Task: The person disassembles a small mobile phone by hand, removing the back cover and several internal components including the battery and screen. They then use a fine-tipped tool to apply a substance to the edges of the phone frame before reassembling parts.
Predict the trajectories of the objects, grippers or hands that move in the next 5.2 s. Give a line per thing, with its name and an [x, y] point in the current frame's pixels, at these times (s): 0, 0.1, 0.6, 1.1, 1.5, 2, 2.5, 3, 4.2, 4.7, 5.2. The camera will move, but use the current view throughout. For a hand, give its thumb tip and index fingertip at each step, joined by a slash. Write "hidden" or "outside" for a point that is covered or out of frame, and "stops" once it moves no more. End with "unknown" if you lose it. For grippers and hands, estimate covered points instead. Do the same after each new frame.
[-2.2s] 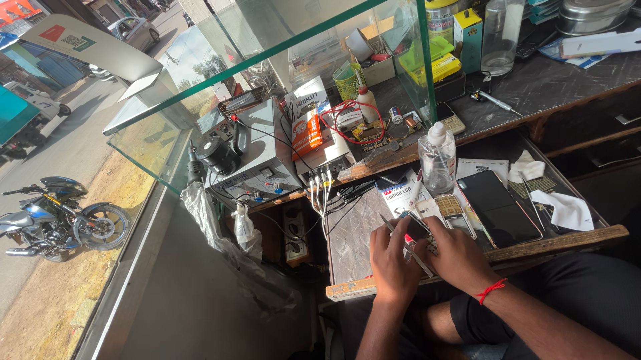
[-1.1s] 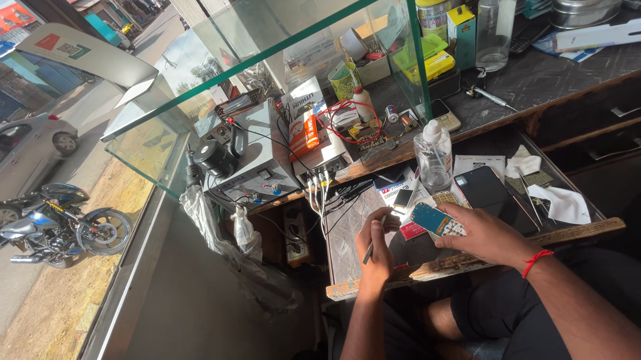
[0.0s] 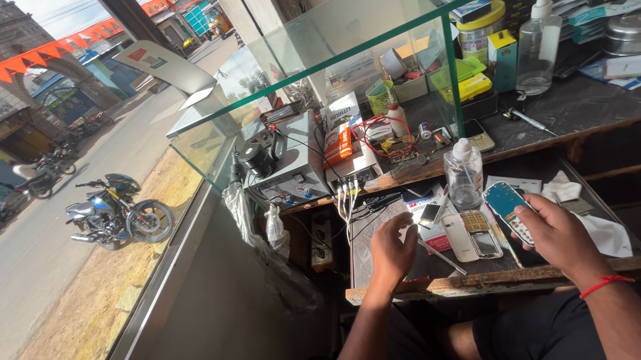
blue phone circuit board with keypad: [511, 212] [488, 224] [468, 241] [466, 237] [461, 242] [465, 245] [467, 243] [464, 243] [464, 248] [468, 250] [461, 249]
round gold flux tin: hidden hidden hidden hidden hidden hidden hidden hidden [559, 138] [541, 134] [524, 130]
left hand: [413, 225]/[410, 214] [400, 210]/[396, 199] [389, 159]/[383, 146] [430, 128]/[425, 114] [375, 147]/[371, 139] [406, 146]/[416, 138] [409, 143]/[403, 137] [412, 147]/[396, 131] [548, 150]/[537, 134] [533, 129]/[534, 123] [405, 131]/[397, 134]
right hand: [515, 210]/[506, 207] [494, 221]/[486, 217] [476, 240]/[474, 228] [472, 241]/[470, 228] [467, 243]/[467, 231] [470, 246]/[470, 234] [472, 244]/[469, 231] [473, 247]/[470, 232] [475, 250]/[472, 241] [469, 251]/[464, 237] [466, 251]/[462, 240]

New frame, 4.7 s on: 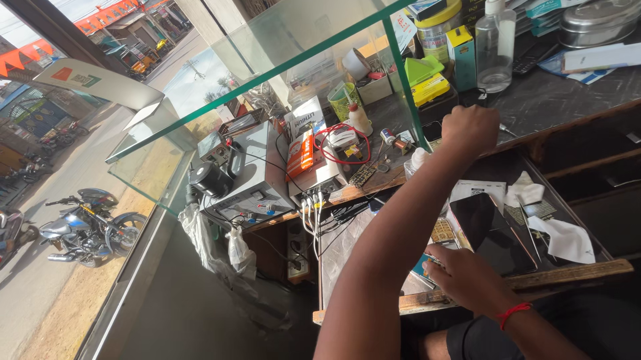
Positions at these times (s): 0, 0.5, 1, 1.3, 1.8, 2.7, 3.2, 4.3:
blue phone circuit board with keypad: [426, 264] [420, 262] [415, 260] [416, 261] [416, 261] [416, 261] [416, 262] [423, 250]
left hand: [486, 135]/[486, 128] [360, 142]/[353, 145] [350, 146]/[350, 141] [357, 153]/[353, 144] [349, 160]/[353, 154] [369, 189]/[361, 170] [354, 169]/[360, 167] [377, 177]/[373, 173]
right hand: [426, 265]/[423, 249] [423, 265]/[421, 252] [420, 264]/[417, 251] [420, 264]/[419, 251] [419, 263]/[419, 253] [422, 264]/[419, 251] [421, 265]/[419, 251] [426, 252]/[428, 242]

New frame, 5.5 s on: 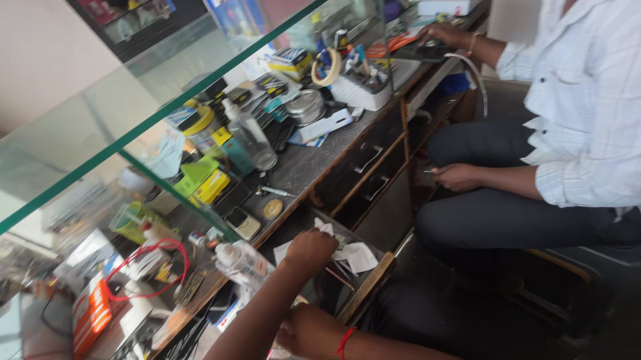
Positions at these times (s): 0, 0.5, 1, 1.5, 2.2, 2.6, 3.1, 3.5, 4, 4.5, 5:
blue phone circuit board with keypad: hidden hidden [267, 333] [262, 342] stops
left hand: [325, 252]/[330, 250] [319, 257]/[326, 251] [289, 237]/[291, 235] [266, 203]/[258, 195] [262, 191]/[255, 183] [262, 194]/[256, 187] [260, 194]/[256, 185] [260, 194]/[255, 188] [261, 192]/[256, 187] stops
right hand: [280, 334]/[283, 330] [275, 333]/[278, 319] [276, 334]/[273, 323] [272, 343]/[267, 331] [274, 347]/[270, 333] stops

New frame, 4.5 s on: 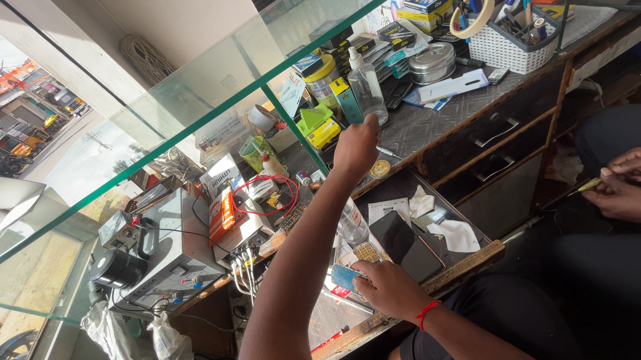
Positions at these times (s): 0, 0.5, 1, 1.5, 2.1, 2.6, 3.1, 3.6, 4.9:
blue phone circuit board with keypad: [348, 278] [348, 278] [354, 272] [359, 277] [356, 276] [358, 277] [360, 271] stops
fine-tipped metal tweezers: hidden hidden [295, 248] [334, 294] [339, 292] [339, 292] [341, 296] [341, 297] [347, 293]
left hand: [377, 139]/[371, 133] [379, 135]/[372, 132] [289, 248]/[279, 252] [318, 312]/[310, 319] [325, 312]/[316, 320] [327, 312]/[320, 320] [335, 313]/[328, 313] [331, 312]/[330, 304] [339, 310]/[338, 305]
right hand: [356, 282]/[354, 270] [356, 282]/[354, 270] [358, 270]/[354, 258] [366, 259]/[355, 265] [364, 254]/[352, 268] stops

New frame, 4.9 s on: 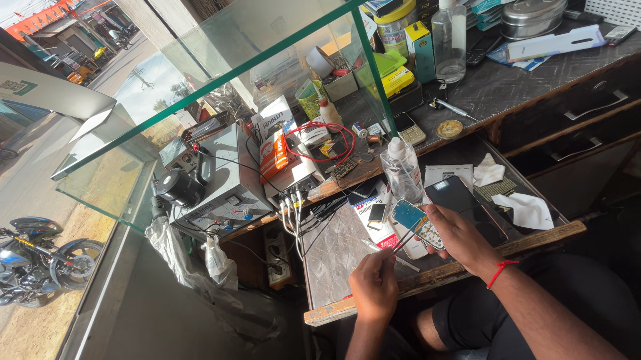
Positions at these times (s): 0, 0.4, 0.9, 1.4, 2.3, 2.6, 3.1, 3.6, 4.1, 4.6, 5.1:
left hand: [392, 256]/[391, 252] [397, 261]/[396, 249] [400, 264]/[399, 252] [393, 259]/[396, 262] [396, 262]/[396, 249] [400, 266]/[400, 250] stops
right hand: [431, 206]/[415, 212] [436, 202]/[415, 216] [442, 198]/[421, 210] [445, 198]/[421, 208] [446, 199]/[423, 207] [446, 198]/[424, 206] [444, 200]/[422, 209] [440, 201]/[421, 213] [443, 199]/[422, 209] [440, 202]/[422, 212] [435, 205]/[423, 217]

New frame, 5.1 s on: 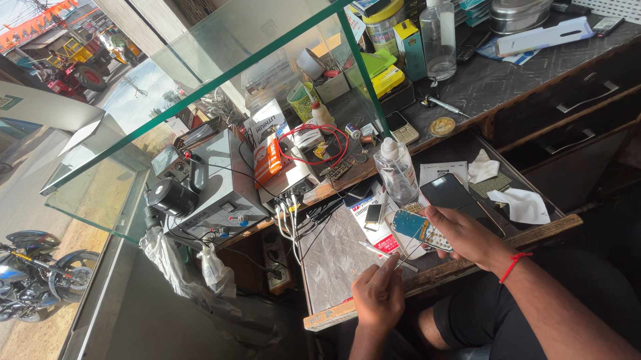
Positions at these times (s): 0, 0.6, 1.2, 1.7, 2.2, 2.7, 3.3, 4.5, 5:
blue phone circuit board with keypad: [422, 230] [423, 230] [434, 236] [440, 237] [439, 238] [439, 238] [443, 236] stops
fine-tipped metal tweezers: [409, 249] [409, 248] [412, 251] [419, 254] stops
left hand: [398, 270]/[398, 254] [399, 270]/[400, 254] [402, 273]/[406, 254] [404, 277]/[411, 255] [403, 280]/[411, 257] [407, 277]/[411, 258] [407, 279]/[412, 260] [404, 283]/[419, 265] [409, 286]/[422, 270]
right hand: [429, 206]/[418, 217] [431, 205]/[419, 220] [439, 204]/[421, 227] [444, 207]/[425, 230] [443, 208]/[424, 233] [443, 209]/[424, 234] [447, 206]/[428, 231] [451, 204]/[432, 235] [445, 208]/[433, 231]

